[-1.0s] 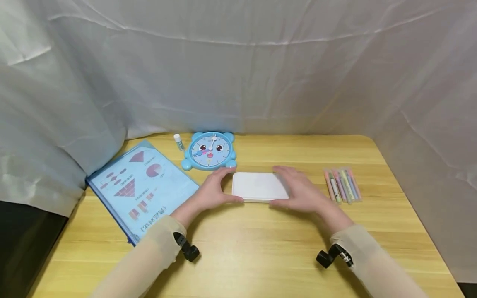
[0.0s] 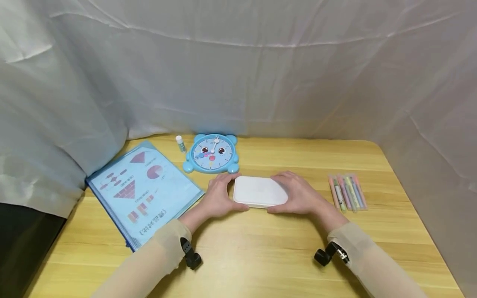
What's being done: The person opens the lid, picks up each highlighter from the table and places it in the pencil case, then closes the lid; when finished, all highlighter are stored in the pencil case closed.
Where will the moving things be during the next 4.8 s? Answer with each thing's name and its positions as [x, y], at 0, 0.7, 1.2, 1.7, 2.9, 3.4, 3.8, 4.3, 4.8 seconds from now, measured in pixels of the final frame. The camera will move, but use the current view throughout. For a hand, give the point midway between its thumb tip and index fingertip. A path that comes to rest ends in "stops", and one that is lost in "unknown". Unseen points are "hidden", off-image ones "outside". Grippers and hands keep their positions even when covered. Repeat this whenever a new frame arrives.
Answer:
white pencil case: [262, 191] [265, 191] [268, 190] [269, 183] stops
right hand: [270, 193] [275, 186] [283, 174] [292, 158] [292, 154] [292, 156] [292, 155] [303, 154] [337, 166]

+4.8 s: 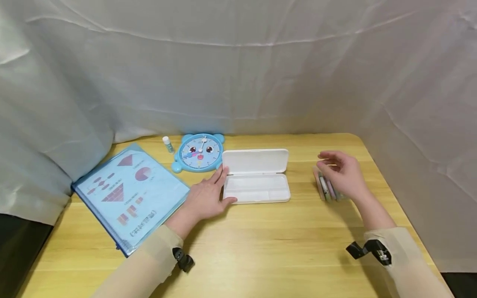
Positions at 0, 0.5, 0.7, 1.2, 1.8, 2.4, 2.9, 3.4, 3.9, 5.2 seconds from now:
orange highlighter: hidden hidden [317, 178] [317, 180] [310, 181] [308, 159] [278, 159] [253, 181] [251, 187] [253, 187]
right hand: [319, 158] [321, 184] [319, 187] [319, 188] [316, 189] [315, 167] [287, 165] [263, 182] [261, 185] [323, 176]

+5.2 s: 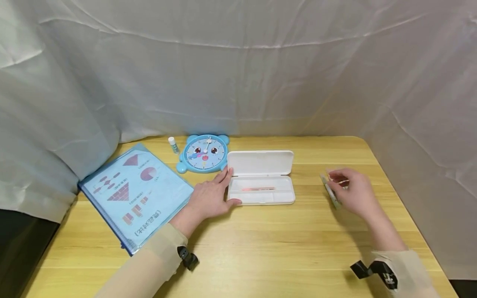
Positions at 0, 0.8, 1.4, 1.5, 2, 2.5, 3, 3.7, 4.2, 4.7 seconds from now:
white highlighter with green cap: [330, 192] [329, 190] [323, 190] [322, 188] [321, 166] [284, 167] [256, 182] [255, 186] stops
right hand: [329, 178] [333, 200] [331, 200] [332, 198] [329, 174] [295, 172] [268, 183] [266, 185] [287, 178] [321, 176]

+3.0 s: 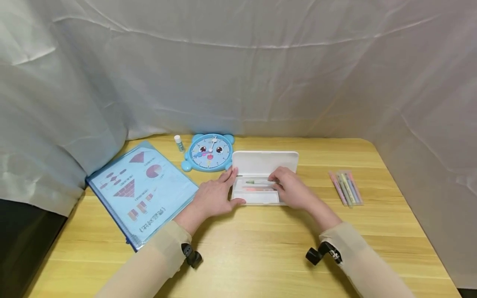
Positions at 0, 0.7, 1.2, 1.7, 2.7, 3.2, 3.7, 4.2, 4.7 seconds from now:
purple highlighter with pink cap: [338, 189] [338, 189] [338, 189] [337, 188] [335, 187] [332, 184] [326, 162] [294, 159] [266, 173]
right hand: [272, 184] [270, 186] [292, 179] [327, 178] [339, 199] [340, 194] [337, 171] [307, 166] [278, 176]

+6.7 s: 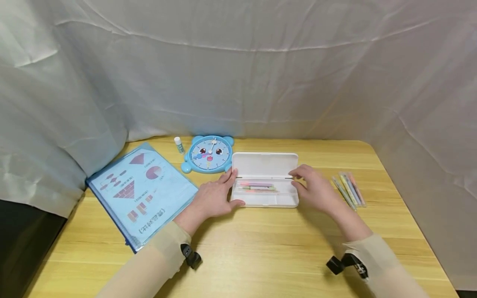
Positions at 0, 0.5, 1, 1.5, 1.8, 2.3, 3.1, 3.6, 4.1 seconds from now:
gray-green highlighter: [344, 194] [344, 194] [343, 188] [338, 188] [335, 176] [295, 162] [254, 181] stops
right hand: [293, 179] [340, 185] [346, 198] [344, 196] [341, 180] [305, 166] [263, 181] stops

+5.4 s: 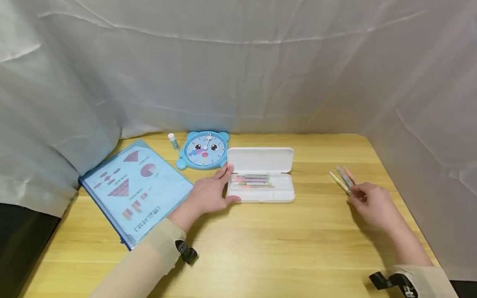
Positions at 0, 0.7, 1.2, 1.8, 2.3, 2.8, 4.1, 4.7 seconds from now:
yellow highlighter: [341, 184] [337, 185] [314, 169] [262, 177] [249, 194] [249, 196] [254, 198] [254, 198]
right hand: [350, 195] [346, 192] [324, 175] [278, 182] [261, 193] [258, 195] [332, 179] [355, 193]

